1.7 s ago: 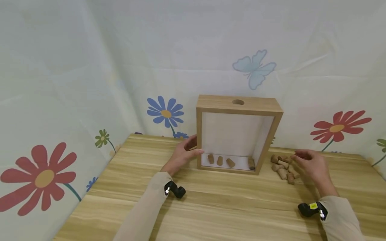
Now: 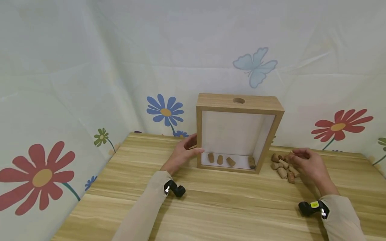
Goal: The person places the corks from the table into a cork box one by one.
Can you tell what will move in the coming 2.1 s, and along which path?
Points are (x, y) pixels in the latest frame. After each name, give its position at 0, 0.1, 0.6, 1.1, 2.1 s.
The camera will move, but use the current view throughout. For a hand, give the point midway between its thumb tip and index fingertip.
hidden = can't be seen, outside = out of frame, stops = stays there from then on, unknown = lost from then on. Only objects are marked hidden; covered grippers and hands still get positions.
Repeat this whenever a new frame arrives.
brown cork: (289, 157) (289, 155) (288, 141) (294, 118) (252, 95)
right hand: (285, 153) (285, 151) (286, 138) (292, 116) (248, 94)

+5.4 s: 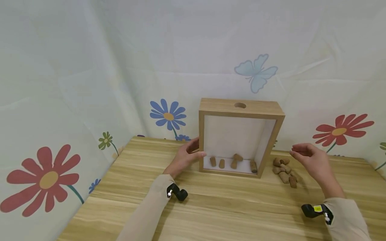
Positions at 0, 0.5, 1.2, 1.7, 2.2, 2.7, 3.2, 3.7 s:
light tan cork: (285, 168) (285, 168) (285, 167) (284, 164) (289, 157) (294, 146) (297, 123) (287, 98)
right hand: (285, 148) (283, 157) (280, 164) (280, 163) (282, 154) (288, 144) (292, 122) (281, 99)

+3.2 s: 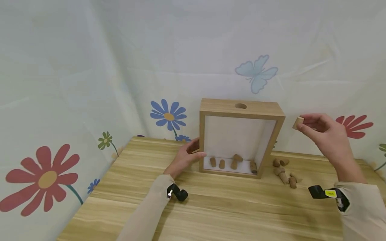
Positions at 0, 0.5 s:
light tan cork: (298, 123) (288, 98)
right hand: (292, 123) (282, 99)

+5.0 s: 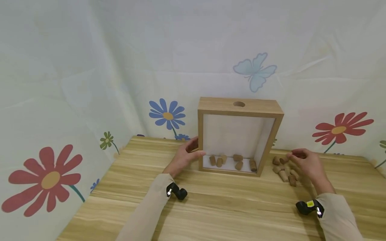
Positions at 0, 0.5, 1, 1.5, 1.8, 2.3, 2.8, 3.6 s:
brown cork: (284, 160) (284, 160) (283, 160) (282, 160) (283, 157) (287, 143) (292, 125) (272, 99)
right hand: (284, 152) (281, 155) (279, 157) (278, 156) (280, 152) (282, 139) (288, 120) (269, 95)

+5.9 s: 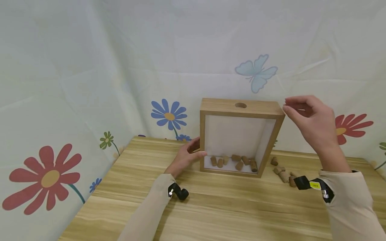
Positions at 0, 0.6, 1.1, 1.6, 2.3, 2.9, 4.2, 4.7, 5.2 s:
brown cork: (274, 161) (274, 161) (274, 161) (274, 161) (274, 161) (274, 161) (276, 154) (279, 144) (288, 132)
right hand: (278, 105) (281, 127) (277, 135) (276, 141) (272, 150) (271, 156) (271, 151) (275, 141) (284, 130)

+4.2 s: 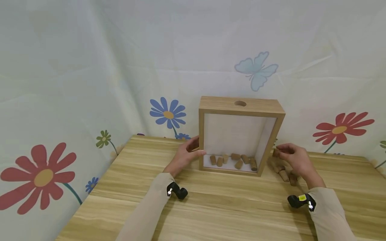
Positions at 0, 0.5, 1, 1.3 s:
brown cork: (276, 153) (279, 142) (288, 130) (293, 122)
right hand: (271, 150) (275, 139) (284, 128) (289, 120)

